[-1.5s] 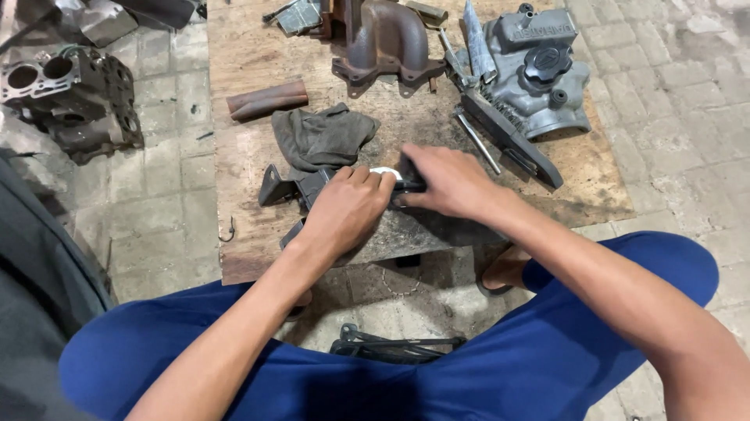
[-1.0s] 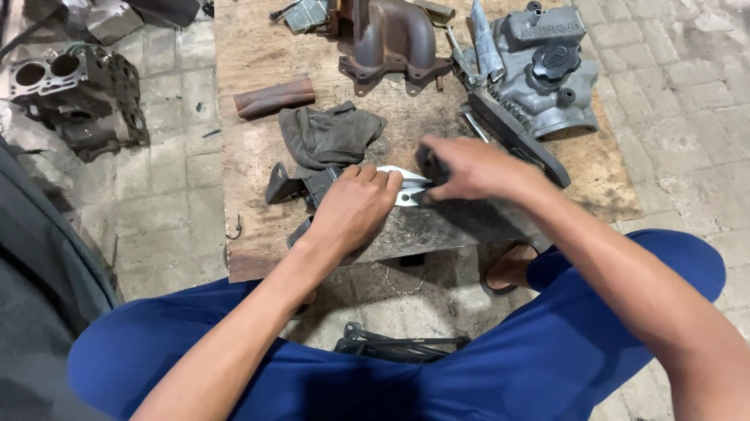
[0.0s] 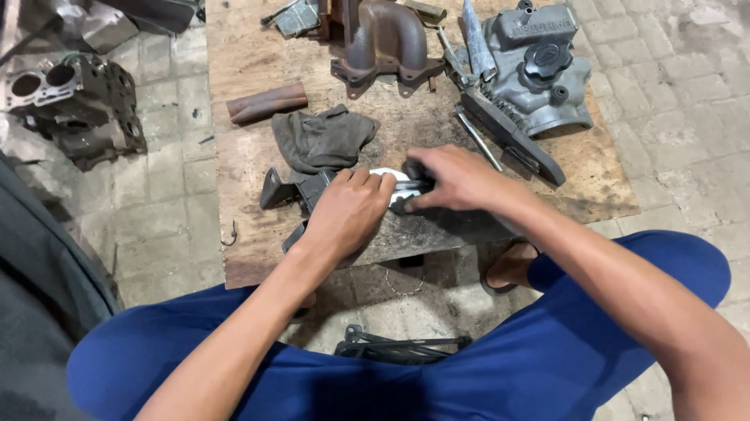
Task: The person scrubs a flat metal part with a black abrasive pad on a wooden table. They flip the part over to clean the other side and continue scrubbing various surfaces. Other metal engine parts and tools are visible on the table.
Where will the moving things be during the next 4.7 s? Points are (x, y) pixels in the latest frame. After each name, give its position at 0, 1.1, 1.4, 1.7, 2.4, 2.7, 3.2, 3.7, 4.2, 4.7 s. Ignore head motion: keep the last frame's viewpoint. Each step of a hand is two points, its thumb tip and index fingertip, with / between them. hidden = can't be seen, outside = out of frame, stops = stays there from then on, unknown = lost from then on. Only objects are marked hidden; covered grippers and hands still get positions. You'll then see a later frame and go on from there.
small black abrasive pad: (408, 200) (430, 189) (415, 189) (402, 187) (402, 191) (405, 187) (409, 190) (428, 188) (412, 191) (408, 193)
right hand: (412, 207)/(410, 162) (432, 202)/(430, 186) (419, 195)/(427, 179) (404, 199)/(401, 169) (410, 203)/(402, 164) (406, 200)/(399, 160) (417, 197)/(415, 169) (432, 198)/(433, 166) (414, 204)/(420, 177) (410, 204)/(412, 175)

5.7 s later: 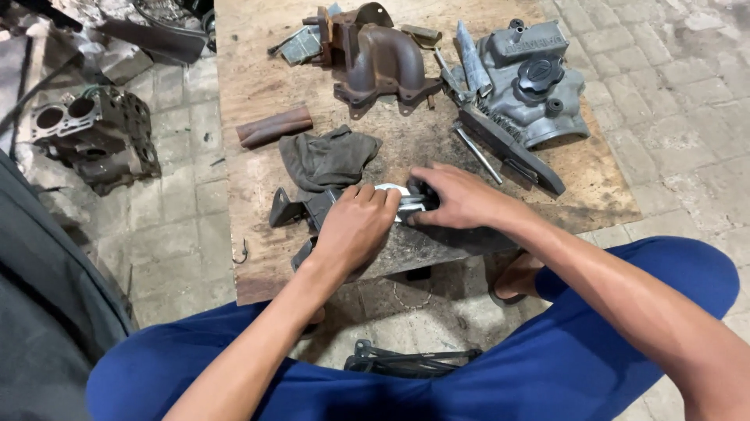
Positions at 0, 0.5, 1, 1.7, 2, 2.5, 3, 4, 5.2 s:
small black abrasive pad: (411, 213) (421, 202) (448, 186) (441, 197) (432, 205) stops
right hand: (419, 223)/(412, 180) (423, 213)/(429, 163) (452, 194)/(451, 180) (447, 205)/(440, 188) (436, 215)/(436, 201) (431, 210)/(432, 199) stops

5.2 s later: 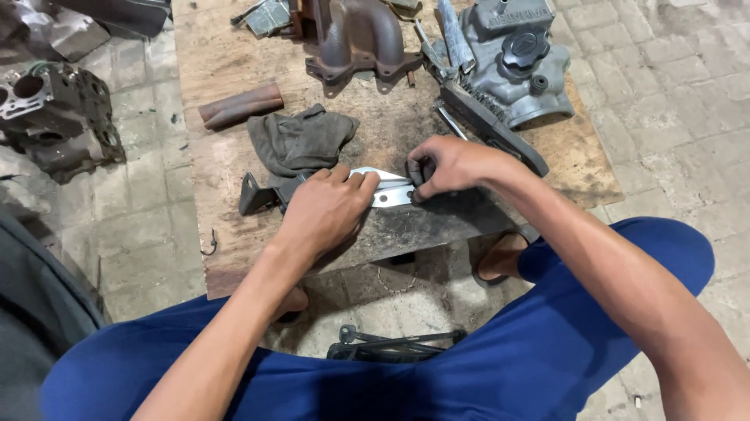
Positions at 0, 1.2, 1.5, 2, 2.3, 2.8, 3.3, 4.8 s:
small black abrasive pad: (416, 189) (412, 198) (413, 197) (423, 192) (417, 191) (417, 192) (423, 181) (439, 176)
left hand: (356, 194)/(359, 188) (356, 194)/(360, 189) (355, 194)/(359, 189) (356, 196)/(361, 188) (356, 195)/(359, 189) (357, 194)/(360, 188) (356, 195)/(358, 188) (430, 183)/(429, 164)
right hand: (418, 198)/(423, 185) (415, 209)/(425, 193) (416, 203)/(428, 195) (424, 201)/(434, 184) (418, 200)/(425, 182) (421, 195)/(432, 181) (426, 186)/(425, 175) (444, 175)/(442, 163)

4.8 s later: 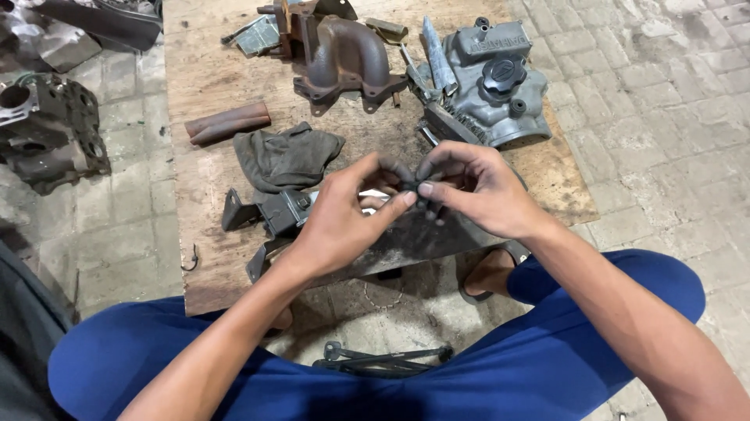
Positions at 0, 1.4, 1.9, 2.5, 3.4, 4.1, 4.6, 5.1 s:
small black abrasive pad: (417, 189) (397, 187) (397, 185) (396, 208) (383, 211) (381, 211) (378, 211) (385, 210)
left hand: (408, 196)/(407, 177) (387, 193)/(380, 170) (388, 191)/(374, 166) (324, 205)/(321, 174) (334, 205)/(339, 200) stops
right hand: (422, 188)/(420, 176) (403, 198)/(406, 179) (396, 188)/(400, 173) (406, 214)/(405, 205) (392, 220)/(385, 203) (394, 220)/(385, 194) (388, 217)/(385, 192) (395, 212)/(393, 187)

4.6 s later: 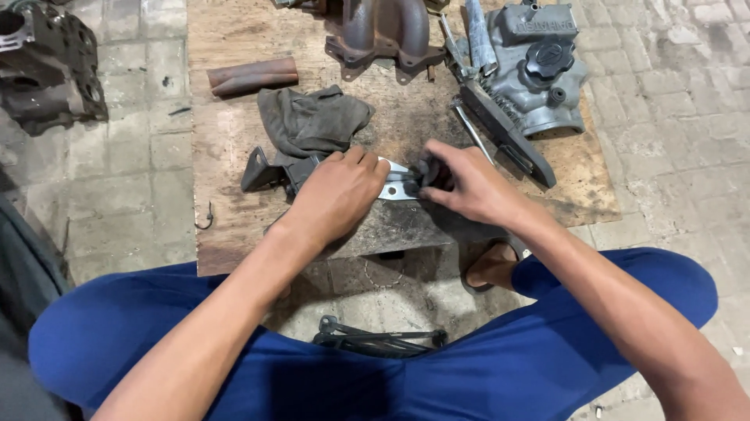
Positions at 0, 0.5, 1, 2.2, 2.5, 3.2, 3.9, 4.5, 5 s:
right hand: (423, 195)/(422, 168) (429, 190)/(430, 164) (419, 196)/(421, 172) (430, 186)/(433, 160) (428, 191)/(425, 165) (427, 188)/(425, 157) (429, 189)/(428, 157) (423, 193)/(423, 162) (434, 182)/(431, 145)

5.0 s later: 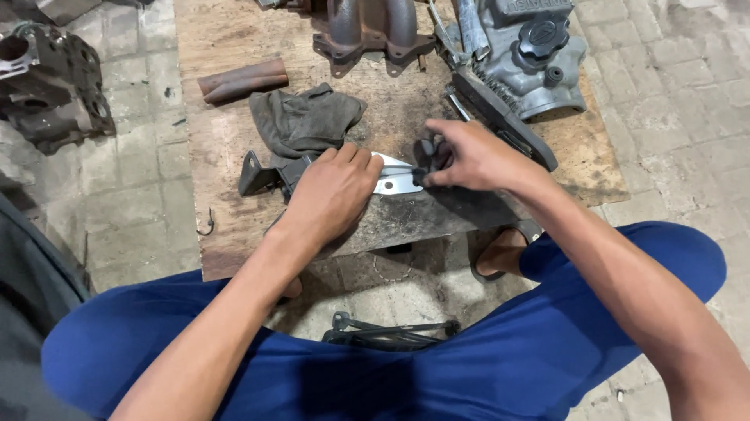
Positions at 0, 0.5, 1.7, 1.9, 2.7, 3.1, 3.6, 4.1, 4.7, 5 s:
small black abrasive pad: (420, 177) (419, 179) (445, 173) (446, 177) (437, 184) (433, 192) (439, 171) (428, 183) (418, 186) (413, 190)
left hand: (363, 178)/(365, 171) (362, 178)/(364, 170) (446, 181)/(441, 195) (446, 189)/(440, 192) (429, 201)/(413, 210) (423, 208)/(408, 201) (413, 201)/(416, 180) (372, 179)/(367, 148) (379, 173)/(369, 161) (378, 174)/(368, 159)
right hand: (429, 176)/(424, 139) (422, 176)/(420, 144) (455, 175)/(457, 162) (454, 175)/(458, 152) (444, 193)/(443, 172) (444, 194)/(441, 180) (444, 179)/(442, 161) (438, 192)/(432, 185) (423, 201)/(423, 196) (421, 200)/(422, 200)

